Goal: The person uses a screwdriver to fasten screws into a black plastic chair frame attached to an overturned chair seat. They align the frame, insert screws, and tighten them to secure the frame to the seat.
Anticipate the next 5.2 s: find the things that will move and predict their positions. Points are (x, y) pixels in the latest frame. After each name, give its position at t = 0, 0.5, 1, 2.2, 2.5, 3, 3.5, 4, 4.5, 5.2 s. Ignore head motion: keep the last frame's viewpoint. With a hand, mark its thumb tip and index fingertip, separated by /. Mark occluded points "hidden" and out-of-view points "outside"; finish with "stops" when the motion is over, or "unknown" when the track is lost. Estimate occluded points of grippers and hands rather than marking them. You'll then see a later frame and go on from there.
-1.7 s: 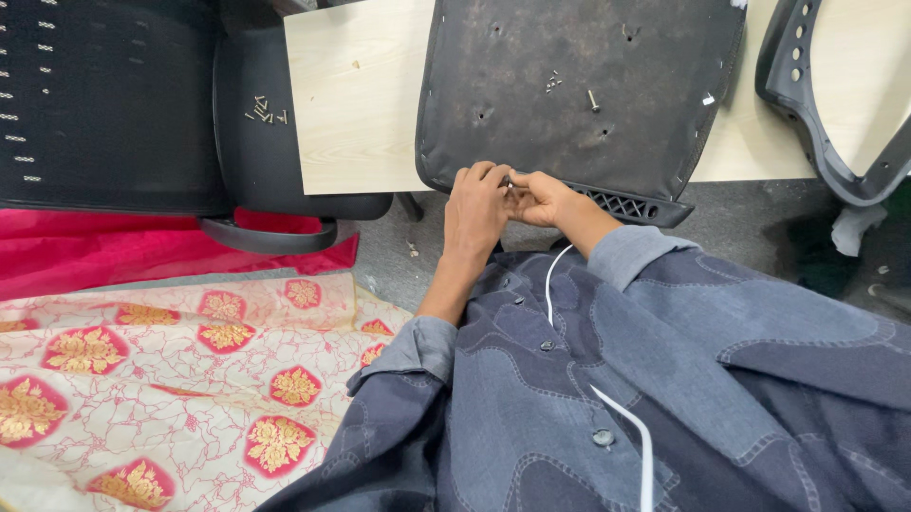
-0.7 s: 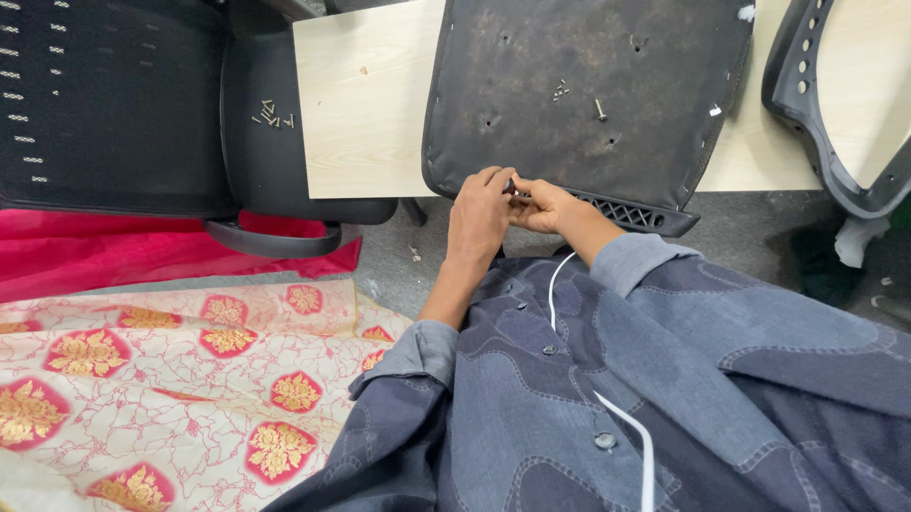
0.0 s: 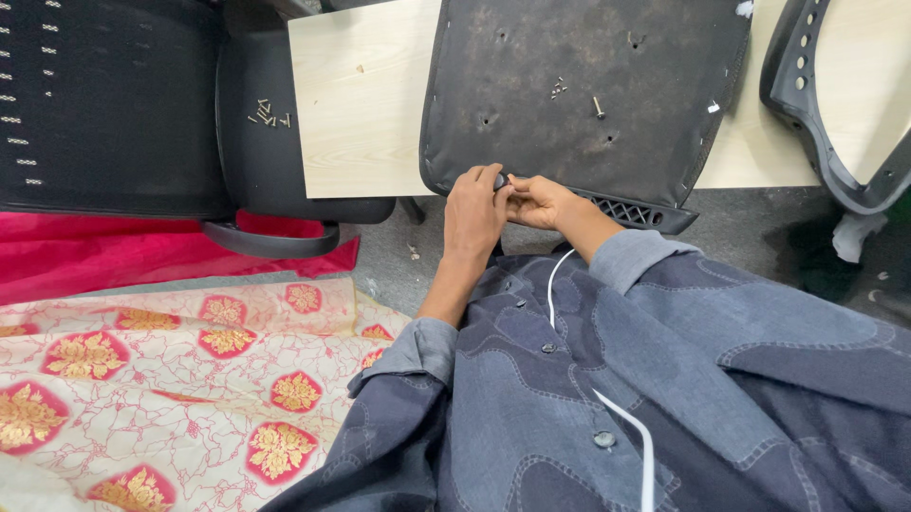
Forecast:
screwdriver with black and red handle: (504, 183) (510, 185) (509, 181) (514, 176) (507, 176) (506, 181) (510, 183) (512, 185) (514, 189) (518, 203)
black plastic armrest frame: (598, 209) (598, 208) (598, 208) (599, 208) (599, 208) (597, 208) (597, 202) (598, 201) (594, 198) (586, 192)
left hand: (508, 185)/(498, 165) (510, 188)/(505, 163) (507, 188)/(505, 160) (514, 186)/(510, 157) (510, 182)/(502, 163) (511, 185)/(506, 166) (516, 188)/(513, 165) (518, 193)/(514, 166) (516, 198)/(518, 172) (529, 207)/(514, 188)

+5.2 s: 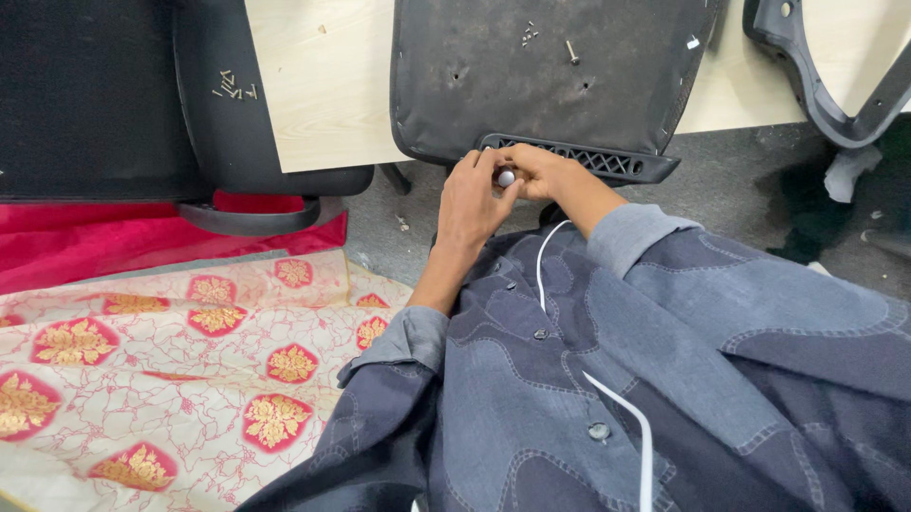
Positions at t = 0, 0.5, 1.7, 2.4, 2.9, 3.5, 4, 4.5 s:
screwdriver with black and red handle: (505, 176) (572, 155) (608, 157) (618, 157) (618, 155) stops
black plastic armrest frame: (576, 161) (557, 161) (553, 153) (553, 157) (542, 164) (539, 164) (530, 163) (524, 164)
metal bolt: hidden (483, 150) (488, 148) (468, 152) (454, 156) (502, 103) (513, 75) (525, 44)
metal bolt: (557, 158) (557, 158) (557, 158) (557, 158) (557, 158) (557, 158) (534, 160) (532, 160)
left hand: (517, 181)/(500, 162) (489, 163)/(487, 161) (488, 148)/(478, 152) (484, 150)/(476, 150) (465, 147)/(462, 151) (512, 100)/(507, 96) (534, 173)/(531, 158) (527, 169)/(523, 156)
right hand: (491, 153)/(489, 160) (556, 141)/(554, 154) (591, 145)/(589, 154) (599, 156)/(601, 158) (600, 157)/(603, 159) stops

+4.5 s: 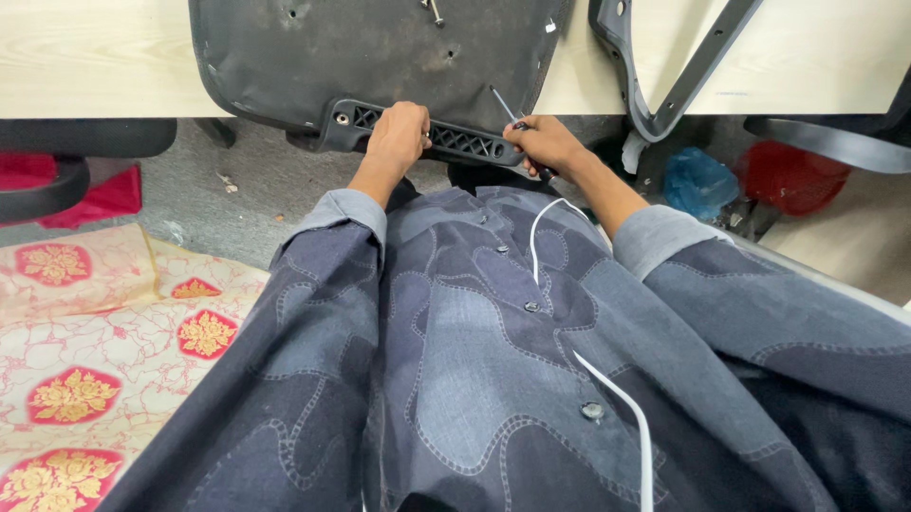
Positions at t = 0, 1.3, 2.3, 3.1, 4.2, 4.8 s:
screwdriver with black and red handle: (522, 131) (515, 131) (518, 129) (519, 124) (529, 146) (540, 141)
black plastic armrest frame: (426, 138) (423, 131) (425, 139) (432, 143) (446, 141) (394, 165)
metal bolt: (426, 135) (426, 124) (425, 128) (441, 101) outside outside
left hand: (424, 144)/(420, 130) (419, 127)/(418, 123) (427, 142)/(420, 122) (426, 105)/(420, 93) (399, 146)/(422, 114) (369, 173)/(363, 157)
right hand: (509, 136)/(509, 137) (504, 143)/(504, 145) (503, 138)/(505, 141) (508, 134)/(507, 138) (512, 154)/(516, 157) (525, 150)/(528, 148)

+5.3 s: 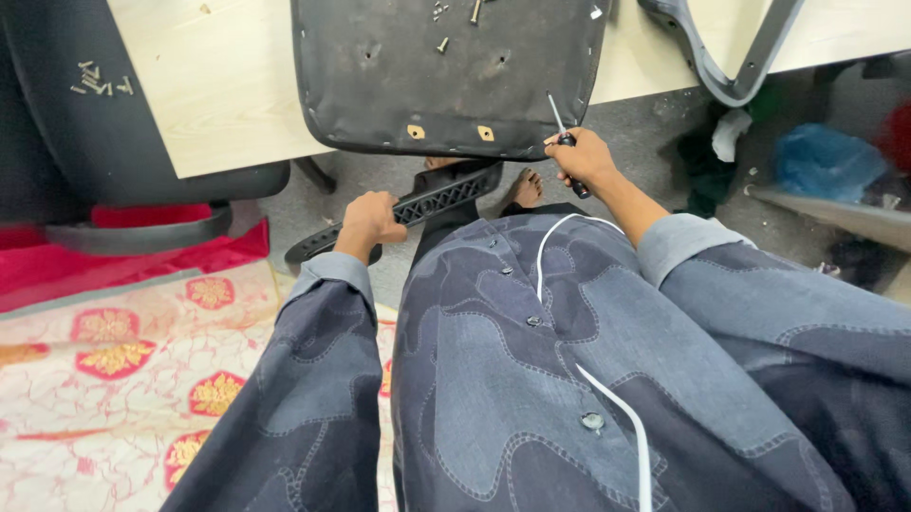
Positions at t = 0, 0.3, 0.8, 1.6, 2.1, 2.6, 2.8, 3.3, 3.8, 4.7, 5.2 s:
screwdriver with black and red handle: (567, 141) (569, 136) (581, 163) (616, 100) (620, 14) (604, 12) (602, 9) outside outside (582, 51) (581, 50)
black plastic armrest frame: (403, 213) (462, 190) (448, 201) outside outside outside outside outside outside outside outside
black chair seat: (448, 26) (448, 26) (448, 26) (448, 26) (448, 26) outside outside outside outside stops
left hand: (393, 230)/(393, 215) (424, 223)/(437, 199) (421, 253)/(430, 233) (379, 46)/(407, 22) (493, 37)/(478, 52) (512, 46)/(522, 55) (513, 50)/(521, 52) (510, 53)/(516, 59) (489, 47)/(495, 46) (478, 94)/(483, 10) (483, 97)/(482, 13)
right hand: (550, 149)/(551, 148) (547, 148)/(558, 143) (550, 173)/(553, 176) (584, 72)/(582, 64) (583, 33)/(594, 29) (564, 27)/(585, 21) (560, 30)/(583, 27) (566, 21)/(584, 17) (590, 0)/outside (579, 55)/(576, 59) (576, 50)/(579, 49)

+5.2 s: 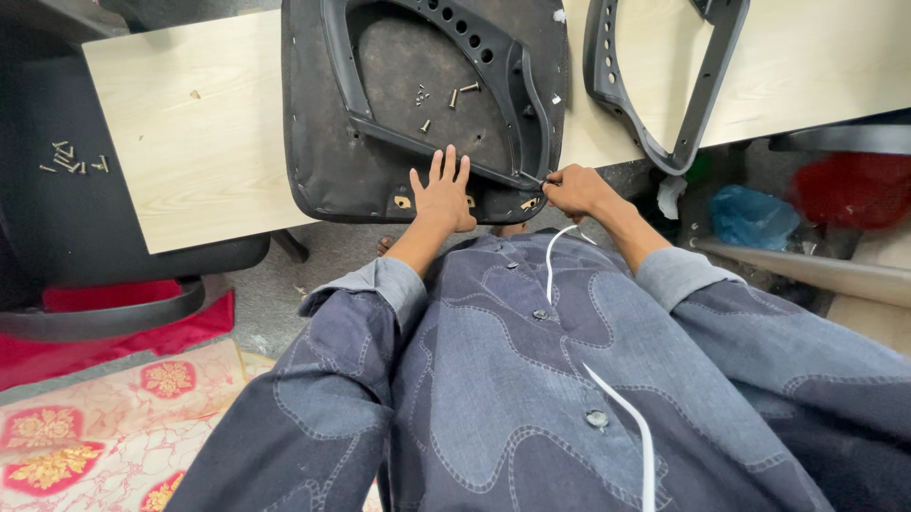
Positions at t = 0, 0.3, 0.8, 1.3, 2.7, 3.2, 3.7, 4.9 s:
screwdriver with black and red handle: (551, 185) (549, 186) (547, 183) hidden hidden hidden (529, 170) (568, 117)
black plastic armrest frame: (444, 85) (444, 86) (444, 88) (444, 88) (442, 95) (442, 100) (443, 99) (441, 23)
right hand: (547, 187)/(548, 182) (544, 189)/(547, 186) (546, 187)/(548, 189) (528, 184)/(529, 181) (544, 179)/(531, 172) (540, 179)/(531, 176) (514, 185)/(520, 163) (566, 124)/(565, 103)

